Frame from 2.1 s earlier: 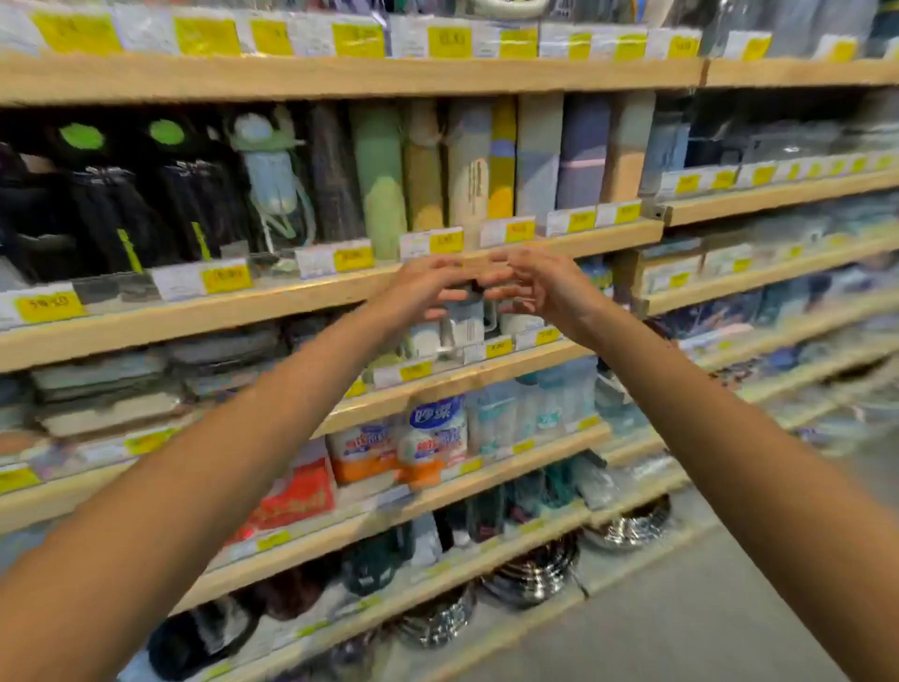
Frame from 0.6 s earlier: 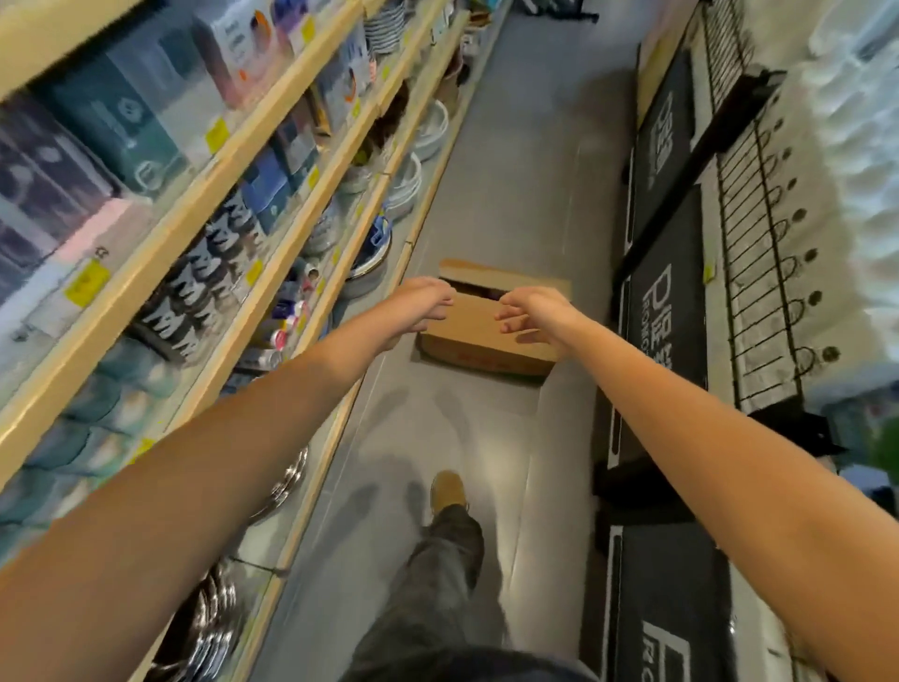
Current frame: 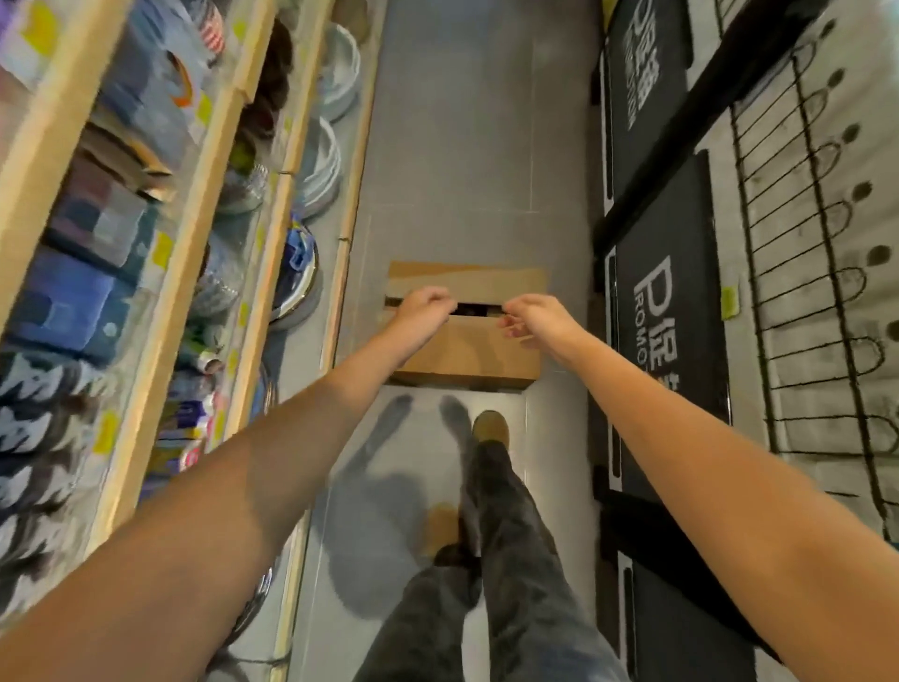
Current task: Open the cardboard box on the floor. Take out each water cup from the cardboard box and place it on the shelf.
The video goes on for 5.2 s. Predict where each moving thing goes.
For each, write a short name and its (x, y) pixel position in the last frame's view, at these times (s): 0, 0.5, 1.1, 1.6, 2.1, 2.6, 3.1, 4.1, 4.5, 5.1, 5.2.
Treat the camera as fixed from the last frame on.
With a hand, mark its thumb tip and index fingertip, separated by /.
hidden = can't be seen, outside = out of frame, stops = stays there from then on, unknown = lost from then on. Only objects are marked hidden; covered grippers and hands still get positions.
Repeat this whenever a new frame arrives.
brown cardboard box: (466, 326) (466, 326) (462, 320) (464, 319) (462, 336) (463, 332) (465, 321) (464, 306) (463, 307) (464, 292) (472, 292)
left hand: (456, 299)/(456, 294) (481, 299)/(472, 292) (473, 320)/(471, 314) (476, 352)/(470, 349) (461, 376)/(447, 391) (458, 376)/(456, 379) (458, 333)/(458, 338) (461, 275)/(460, 257) (454, 273)/(458, 261) (476, 302)/(481, 290) (491, 304)/(495, 291)
right hand: (509, 307)/(500, 312) (505, 298)/(501, 296) (498, 323)/(494, 318) (500, 355)/(495, 351) (483, 383)/(486, 391) (484, 376)/(483, 379) (485, 333)/(478, 339) (473, 276)/(478, 265) (468, 290)/(469, 280) (498, 302)/(520, 287) (516, 306)/(536, 292)

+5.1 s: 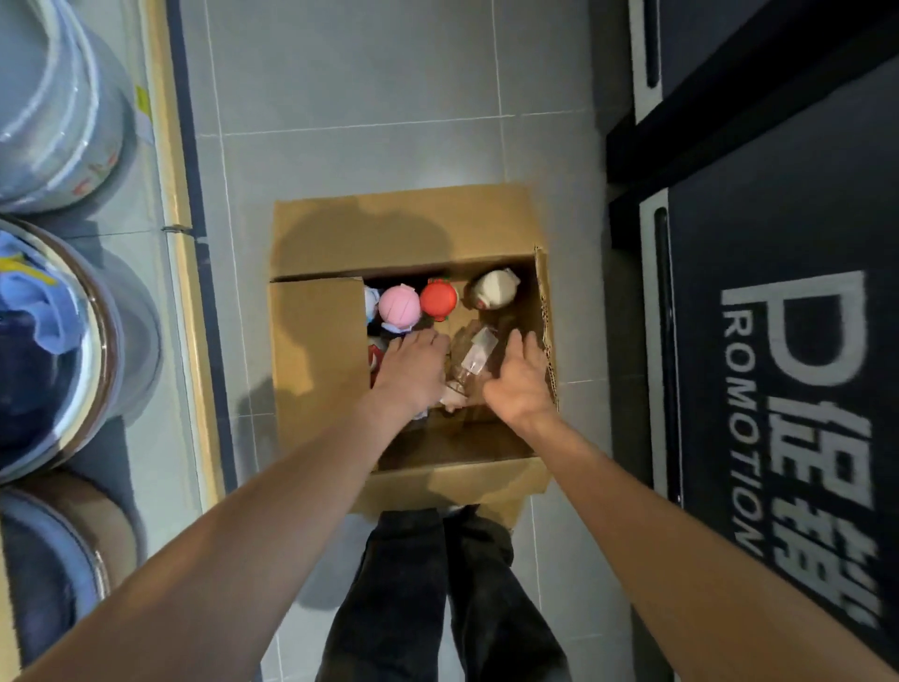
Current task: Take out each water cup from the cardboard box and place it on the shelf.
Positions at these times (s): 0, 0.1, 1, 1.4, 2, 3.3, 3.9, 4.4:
brown cardboard box: (414, 359) (428, 357) (429, 342) (420, 359) (407, 345) (425, 352) stops
clear bottle with pale pink lid: (471, 366) (471, 366) (471, 366) (471, 366) (471, 366) (478, 355) (479, 395) outside
left hand: (441, 372)/(446, 337) (469, 374)/(472, 338) (436, 414)/(442, 376) (354, 413)/(347, 380) (291, 430)/(272, 421) (478, 382)/(456, 352) (495, 424)/(464, 393) outside/(275, 669)
right hand: (484, 371)/(519, 326) (519, 377)/(552, 332) (539, 407)/(565, 382) (426, 411)/(434, 387) (376, 422)/(381, 404) (473, 360)/(475, 362) (469, 391)/(479, 393) outside

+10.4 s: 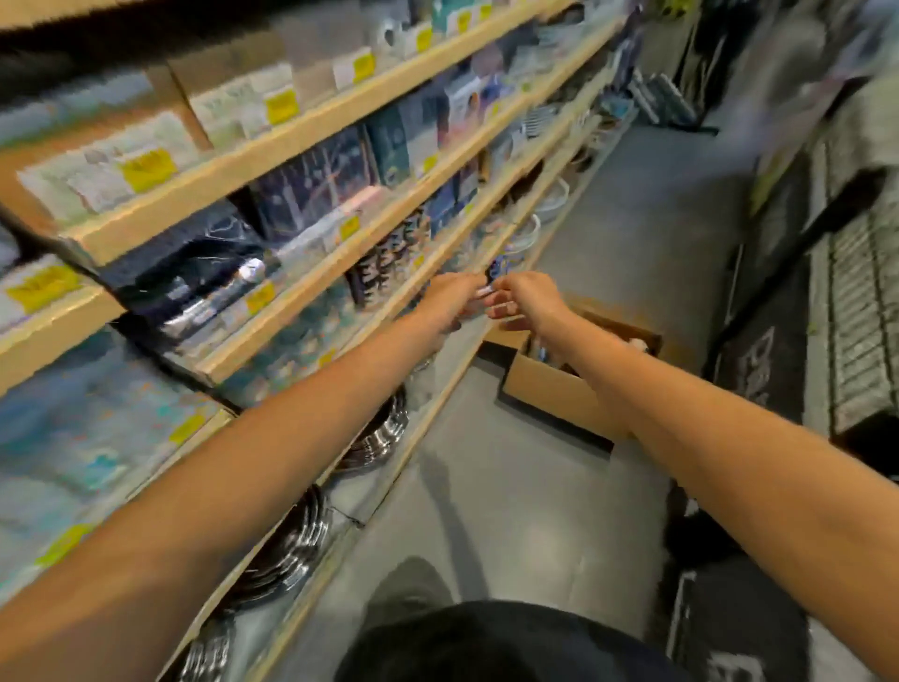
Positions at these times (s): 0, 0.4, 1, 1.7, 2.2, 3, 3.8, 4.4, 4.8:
patterned bottle with blue and pink lid: hidden hidden (566, 376) (566, 376) (559, 378) (563, 378) (607, 316) (556, 258) (451, 313)
left hand: (487, 280)/(489, 289) (599, 276)/(597, 282) (637, 254)/(630, 265) (590, 314)/(588, 317) (551, 371)/(532, 365) (556, 367)/(540, 366) (592, 302)/(568, 303) (568, 269)/(536, 238) (480, 331)/(427, 313)
right hand: (499, 289)/(488, 293) (626, 291)/(616, 297) (671, 269)/(662, 276) (618, 327)/(613, 329) (579, 385)/(586, 391) (580, 377)/(581, 384) (629, 317)/(631, 328) (557, 239)/(556, 257) (446, 270)/(441, 293)

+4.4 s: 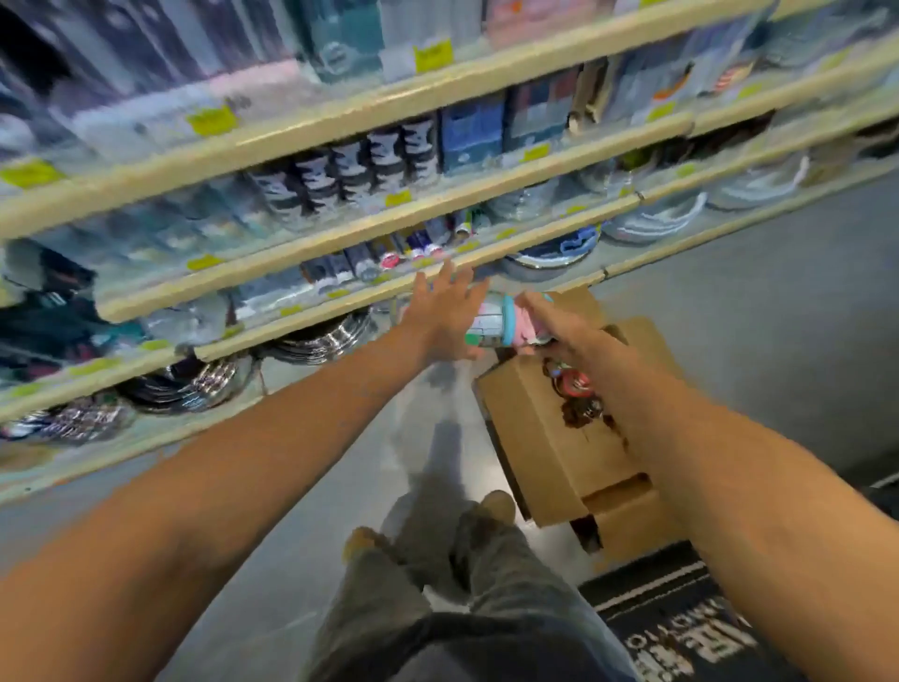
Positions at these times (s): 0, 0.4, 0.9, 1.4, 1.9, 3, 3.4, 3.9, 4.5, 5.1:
patterned bottle with blue and pink lid: (489, 321) (155, 351) outside hidden hidden hidden hidden hidden hidden hidden
left hand: (484, 350)/(484, 270) (193, 393)/(153, 321) outside unknown
right hand: (510, 293)/(513, 309) (133, 296)/(183, 305) outside unknown

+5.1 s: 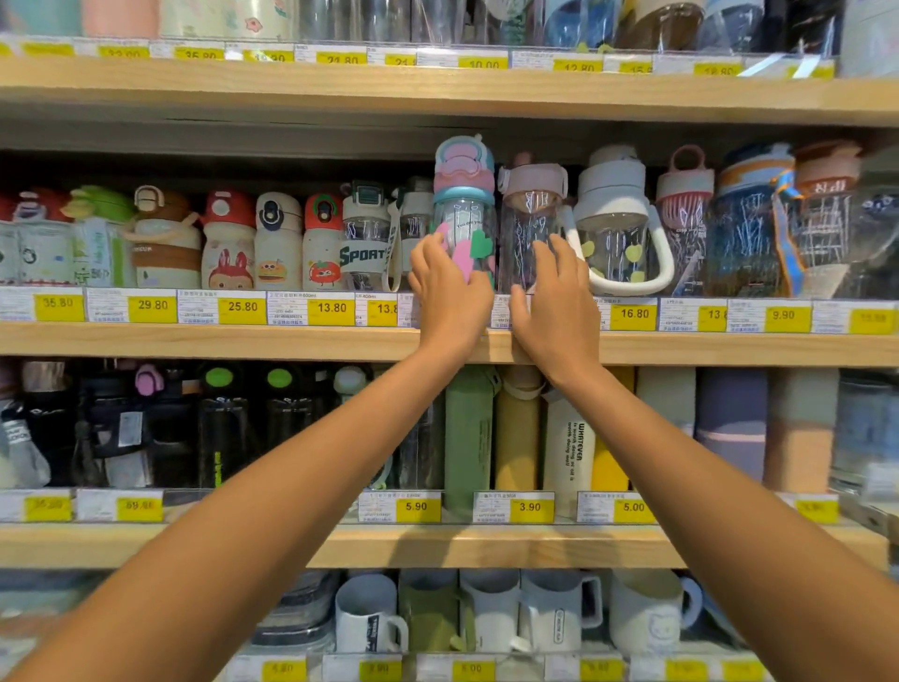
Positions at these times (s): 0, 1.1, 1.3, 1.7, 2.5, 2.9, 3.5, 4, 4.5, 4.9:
left hand: (472, 273)/(442, 233) outside outside outside unknown
right hand: (519, 288)/(537, 245) outside outside outside unknown

